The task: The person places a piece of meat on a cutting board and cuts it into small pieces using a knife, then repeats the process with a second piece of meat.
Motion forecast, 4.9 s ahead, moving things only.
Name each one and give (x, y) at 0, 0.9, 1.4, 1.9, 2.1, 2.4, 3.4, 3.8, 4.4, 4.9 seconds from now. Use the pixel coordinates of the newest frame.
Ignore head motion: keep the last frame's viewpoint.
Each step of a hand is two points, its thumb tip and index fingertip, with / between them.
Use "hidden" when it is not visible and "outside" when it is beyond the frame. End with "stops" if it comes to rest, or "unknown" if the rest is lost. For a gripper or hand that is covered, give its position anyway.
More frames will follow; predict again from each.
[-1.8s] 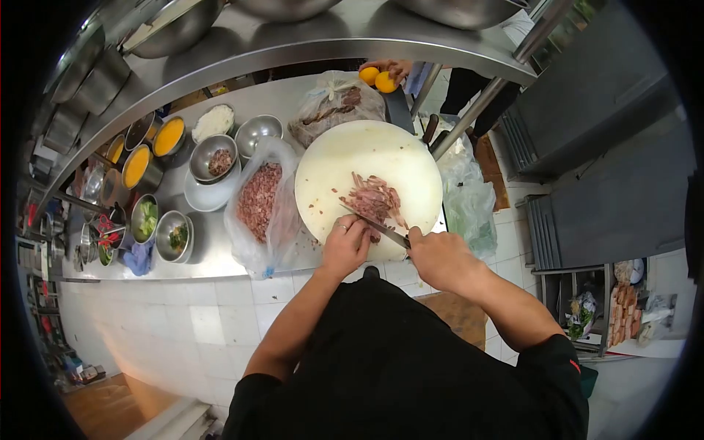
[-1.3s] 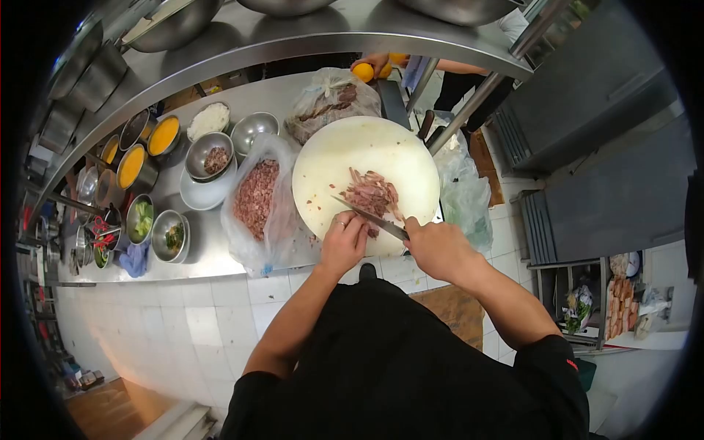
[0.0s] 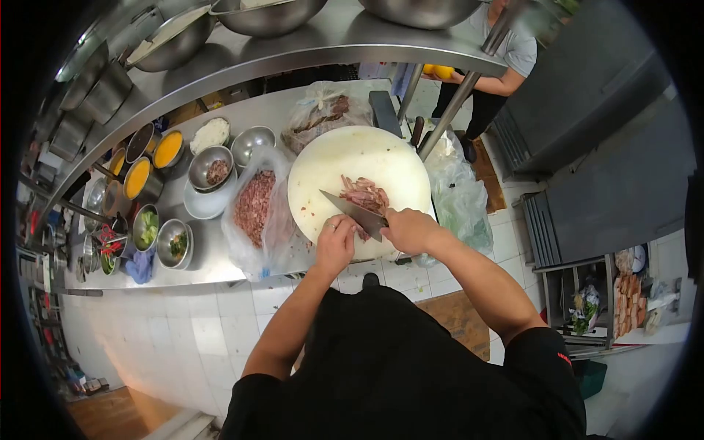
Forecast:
kitchen knife: (364, 218) (373, 212) (386, 195) (428, 207) (431, 213) (431, 208) (420, 190) (409, 191) (391, 190) (394, 195)
pile of cut pink meat: (365, 200) (364, 205) (368, 213) (364, 209) (370, 216) (361, 203) (374, 206) (380, 209) stops
left hand: (352, 224)/(354, 222) (358, 232)/(346, 212) (381, 233)/(340, 175) (388, 228)/(393, 211) (379, 236)/(391, 216) (394, 207)/(384, 188) (370, 201)/(348, 175) (398, 218)/(391, 186) (383, 199)/(383, 192) (380, 201)/(379, 197)
right hand: (384, 228)/(394, 219) (399, 221)/(408, 213) (407, 210)/(416, 204) (447, 231)/(453, 234) (449, 236)/(455, 240) (448, 230)/(452, 231) (437, 209)/(441, 202) (428, 207)/(435, 203) (419, 206)/(424, 200) (422, 209)/(423, 204)

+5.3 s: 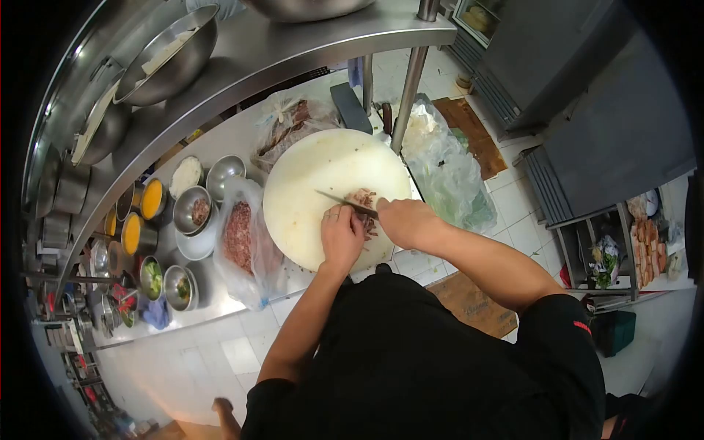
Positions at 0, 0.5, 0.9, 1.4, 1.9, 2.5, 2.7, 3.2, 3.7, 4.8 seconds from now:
kitchen knife: (357, 207) (361, 181) (339, 180) (345, 190) (361, 209) (354, 214) (347, 211) (347, 211) (344, 221) (340, 223)
left hand: (354, 214)/(352, 210) (376, 224)/(339, 203) (366, 229)/(337, 201) (342, 217)/(332, 210) (349, 216)/(344, 211) (342, 219)/(339, 214) (343, 221)/(340, 216) (340, 221)/(337, 217) (341, 229)/(338, 223) (340, 234)/(336, 228)
right hand: (392, 217)/(395, 209) (394, 187)/(392, 180) (378, 191)/(375, 182) (374, 194)/(375, 183) (390, 214)/(396, 206) (384, 221)/(388, 211) (372, 219)/(380, 209) (373, 221)/(380, 209) (382, 233)/(379, 225) (377, 233)/(377, 225)

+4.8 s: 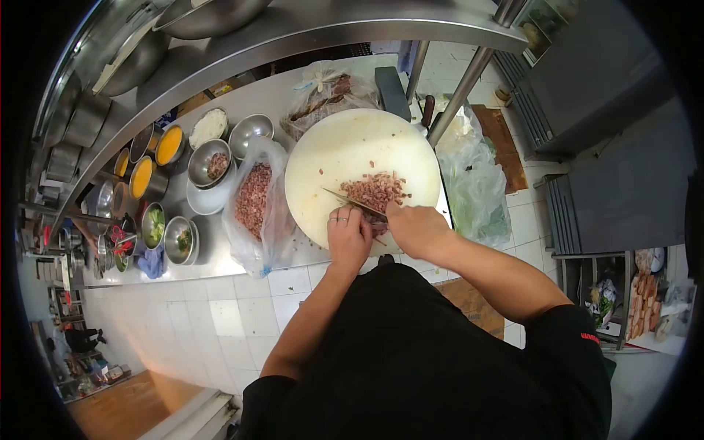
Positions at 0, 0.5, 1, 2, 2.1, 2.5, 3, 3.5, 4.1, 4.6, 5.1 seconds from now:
kitchen knife: (365, 206) (362, 204) (371, 184) (379, 177) (378, 188) (371, 191) (346, 191) (354, 214) (348, 203) (354, 203) (357, 194)
pile of cut pink meat: (374, 198) (374, 199) (368, 208) (371, 206) (370, 206) (366, 206) (357, 205) (364, 201) (360, 204) stops
left hand: (362, 216)/(359, 210) (360, 219)/(358, 213) (374, 226)/(341, 203) (365, 223)/(350, 196) (364, 226)/(352, 200) (359, 221)/(350, 204) (355, 221)/(345, 207) (351, 222)/(342, 208) (343, 222)/(339, 214) stops
right hand: (402, 224)/(403, 216) (396, 219)/(396, 205) (397, 197)/(404, 188) (405, 190)/(412, 182) (402, 195)/(409, 186) (392, 202)/(400, 192) (372, 210)/(380, 198) (385, 226)/(392, 218) (375, 222)/(386, 209) (379, 214)/(387, 205) (382, 208)/(390, 199)

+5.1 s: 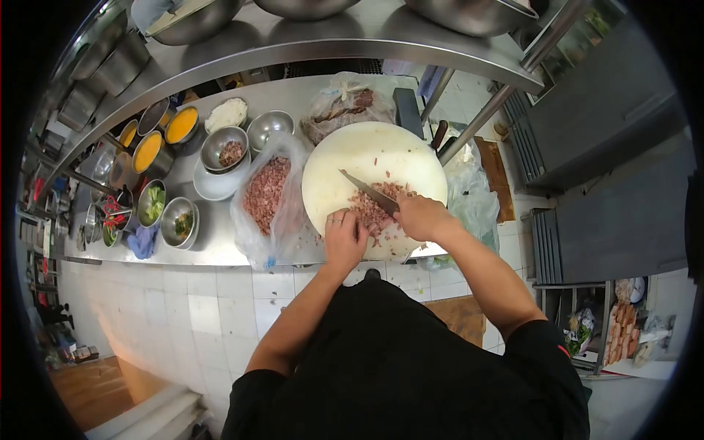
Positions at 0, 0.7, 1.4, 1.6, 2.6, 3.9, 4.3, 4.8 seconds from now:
kitchen knife: (377, 197) (361, 212) (358, 213) (350, 216) (351, 224) (353, 235) (357, 222) (370, 232)
left hand: (360, 222)/(358, 214) (359, 224)/(358, 219) (355, 228)/(354, 225) (353, 231)/(352, 227) (351, 243)/(353, 237) (351, 245)/(353, 241) (350, 248)/(350, 244) (350, 259)/(340, 246)
right hand: (400, 212)/(406, 206) (394, 227)/(392, 219) (391, 227)/(391, 217) (382, 230)/(383, 220) (385, 236)/(384, 227) (384, 244)/(383, 235) (384, 233)/(387, 226) (404, 239)/(408, 231)

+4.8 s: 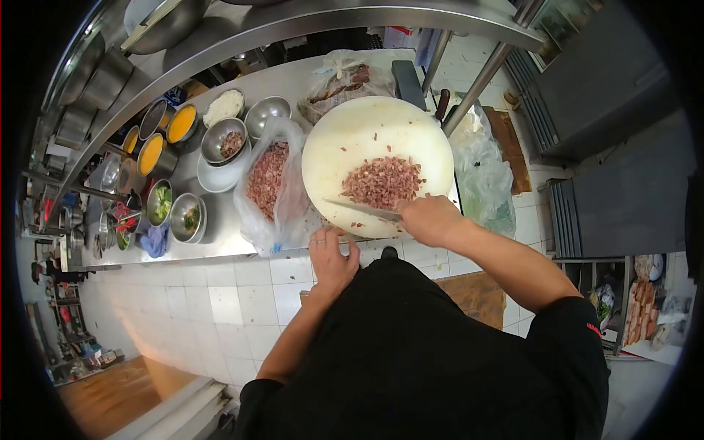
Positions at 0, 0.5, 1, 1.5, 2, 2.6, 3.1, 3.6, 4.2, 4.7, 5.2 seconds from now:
kitchen knife: (372, 210) (413, 152) (429, 154) (418, 186) (284, 175) (404, 175) (315, 180) (375, 166) (397, 167) (405, 164) (405, 164)
pile of cut pink meat: (382, 183) (388, 181) (402, 188) (398, 184) (267, 169) hidden hidden hidden hidden hidden hidden
left hand: (354, 239)/(342, 227) (399, 208)/(342, 153) (413, 220)/(387, 149) (418, 198)/(401, 160) (286, 157)/(280, 150) (340, 160)/(324, 135) (311, 151)/(296, 134) (238, 176)/(234, 174) (336, 85)/(334, 84) (349, 83)/(343, 84) (342, 80)/(336, 80)
right hand: (407, 215)/(411, 206) (433, 183)/(436, 173) (446, 189)/(453, 180) (429, 211)/(431, 214) (297, 196)/(297, 194) (419, 192)/(417, 200) (324, 195)/(327, 202) (389, 191)/(387, 197) (409, 190)/(404, 197) (413, 187)/(411, 198) (413, 187)/(410, 198)

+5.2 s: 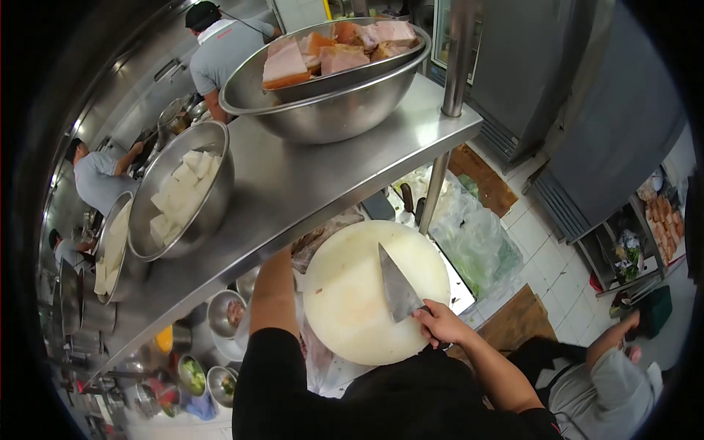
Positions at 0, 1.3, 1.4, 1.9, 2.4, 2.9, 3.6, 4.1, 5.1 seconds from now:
kitchen knife: (399, 289) (438, 298) (438, 300) (442, 308) (404, 325) (371, 345) (387, 319) (471, 259) (421, 308)
long brown piece of meat: hidden (365, 310) (365, 307) (361, 308) (344, 337) (356, 354) (370, 360) (376, 332) (378, 327)
small dark meat trimming: hidden hidden hidden hidden hidden (367, 333) (399, 302) hidden hidden
left hand: (307, 219)/(301, 219) (369, 284)/(342, 262) (363, 283)/(338, 259) (359, 281)/(327, 270) (320, 323)/(308, 325) (351, 356)/(328, 358) (370, 372)/(347, 371) (364, 348)/(340, 335) (397, 315)/(394, 308)
right hand: (415, 309)/(417, 316) (464, 311)/(455, 297) (464, 315)/(455, 300) (469, 323)/(457, 309) (435, 324)/(426, 313) (427, 339)/(410, 329) (413, 322)/(415, 310) (489, 270)/(493, 258) (448, 311)/(453, 298)

